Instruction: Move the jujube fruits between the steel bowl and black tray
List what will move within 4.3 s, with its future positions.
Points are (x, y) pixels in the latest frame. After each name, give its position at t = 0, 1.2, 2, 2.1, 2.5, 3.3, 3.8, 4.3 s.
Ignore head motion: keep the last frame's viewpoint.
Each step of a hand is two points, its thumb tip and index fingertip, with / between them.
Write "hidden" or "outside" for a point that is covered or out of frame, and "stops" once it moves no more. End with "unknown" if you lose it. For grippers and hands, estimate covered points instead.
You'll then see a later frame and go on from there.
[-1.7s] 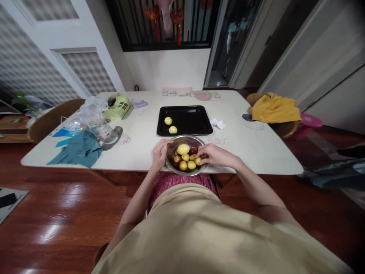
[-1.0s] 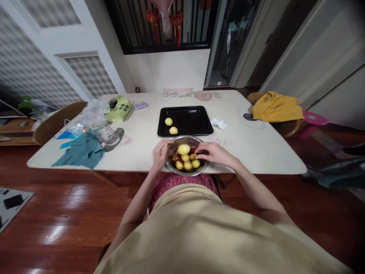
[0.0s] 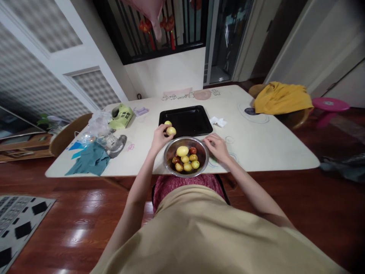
pale yellow round fruit: (171, 131) (186, 160) (190, 159) (190, 159) (190, 159) (185, 160) stops
greenish yellow round fruit: (168, 123) (168, 123) (168, 123) (168, 123) (170, 124) (188, 129) (193, 154) (193, 154)
left hand: (174, 133)/(173, 127) (187, 163)/(182, 157) (167, 147)/(171, 149) (167, 148)/(172, 148) (167, 148)/(172, 149) (187, 161)/(186, 160) (183, 160)/(182, 160) (184, 159)/(186, 153)
right hand: (204, 139)/(203, 145) (204, 139)/(204, 145) (178, 128)/(175, 127) (173, 128)/(169, 124) (174, 128)/(169, 122) (189, 134)/(185, 125) (193, 159)/(189, 150) (192, 162)/(187, 148)

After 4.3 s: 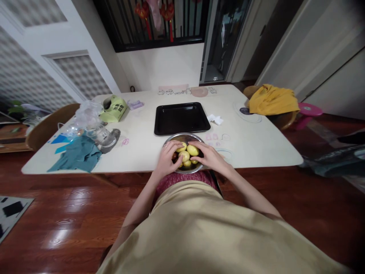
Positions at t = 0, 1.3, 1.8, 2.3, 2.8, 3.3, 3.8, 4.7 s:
steel bowl: (185, 153) (185, 153) (186, 153) (186, 153) (187, 151) (180, 114) (178, 113) (191, 104)
left hand: (183, 155)/(185, 149) (181, 153)/(184, 147) (165, 145)/(168, 142) (166, 144)/(169, 143) (184, 151)/(185, 139) (186, 122)/(178, 109) (181, 124)/(172, 113) (182, 126)/(172, 114)
right hand: (190, 158)/(186, 144) (192, 154)/(191, 145) (202, 141)/(198, 143) (202, 142)/(202, 148) (200, 151)/(197, 150) (190, 111)/(189, 115) (184, 106)/(185, 109) (190, 95)/(192, 91)

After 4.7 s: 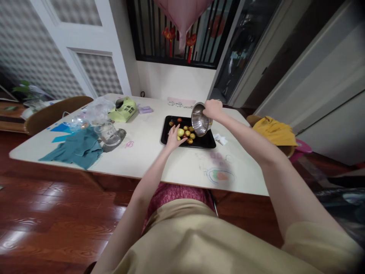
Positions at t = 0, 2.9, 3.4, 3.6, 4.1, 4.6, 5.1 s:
steel bowl: (201, 119) hidden hidden hidden (184, 165) (180, 164) (186, 161)
left hand: (188, 139)/(180, 125) (141, 165)/(148, 167) (141, 179)/(150, 166) (140, 181)/(151, 166) (137, 179)/(150, 162) (161, 148)/(163, 137) (167, 138)/(171, 134)

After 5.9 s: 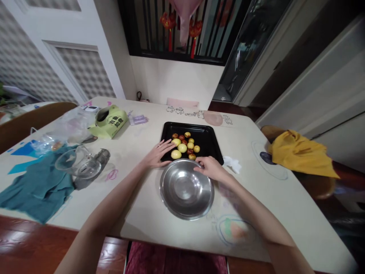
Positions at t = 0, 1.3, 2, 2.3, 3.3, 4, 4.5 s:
yellow jujube: (197, 148) (189, 177) (188, 173) stops
yellow-brown jujube: (192, 156) (192, 156) (192, 156) (192, 156) (183, 177) stops
left hand: (172, 163)/(177, 145) (168, 170)/(180, 172) stops
right hand: (194, 170)/(196, 169) (189, 183)/(183, 180) (187, 178)/(183, 173) (197, 155)/(190, 155) (184, 182)/(178, 178) (190, 160)/(186, 159) (195, 156)/(186, 152)

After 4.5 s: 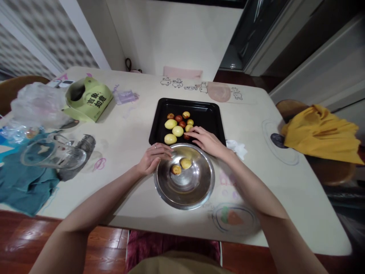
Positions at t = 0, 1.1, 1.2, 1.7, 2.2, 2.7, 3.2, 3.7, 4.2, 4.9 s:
dark red jujube: (187, 136) (190, 177) stops
yellow jujube: (189, 128) (189, 128) (189, 128) (189, 128) (189, 128) (195, 135) (187, 159) (179, 189) (178, 181) (178, 181)
left hand: (159, 160)/(174, 162) (160, 160)/(173, 163) (160, 160)/(173, 162) (160, 159)/(173, 162) (161, 160)/(173, 162) (161, 160)/(173, 162) (160, 159)/(173, 162) (161, 159)/(173, 162) (160, 159)/(174, 161) (164, 120)/(178, 113)
right hand: (193, 140)/(183, 136) (195, 179)/(186, 182) (196, 179)/(188, 182) (195, 177)/(186, 172) (197, 135)/(185, 127) (195, 139)/(191, 134) (189, 164)/(182, 157) (184, 190)/(174, 194) (184, 172)/(179, 173) (210, 165)/(195, 158)

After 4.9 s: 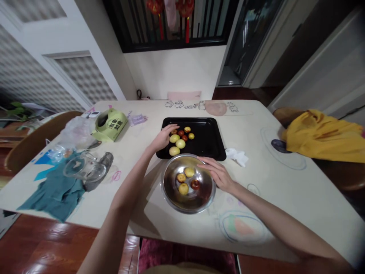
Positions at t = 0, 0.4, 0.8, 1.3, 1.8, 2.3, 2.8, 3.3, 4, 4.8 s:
mottled brown jujube: (174, 132) (172, 132) (169, 131) (192, 179) (188, 180) stops
red jujube: (185, 138) (185, 138) (185, 138) (185, 138) (185, 138) (185, 138) (185, 137) (187, 140) (178, 184) (178, 180)
left hand: (169, 135)/(180, 129) (169, 138)/(175, 132) (169, 134)/(173, 128) (195, 187)/(200, 183) (188, 184)/(193, 180) (191, 166)/(195, 163) (188, 142)/(187, 137) (188, 143)/(190, 139) (181, 184)/(181, 183) (183, 185)/(183, 176)

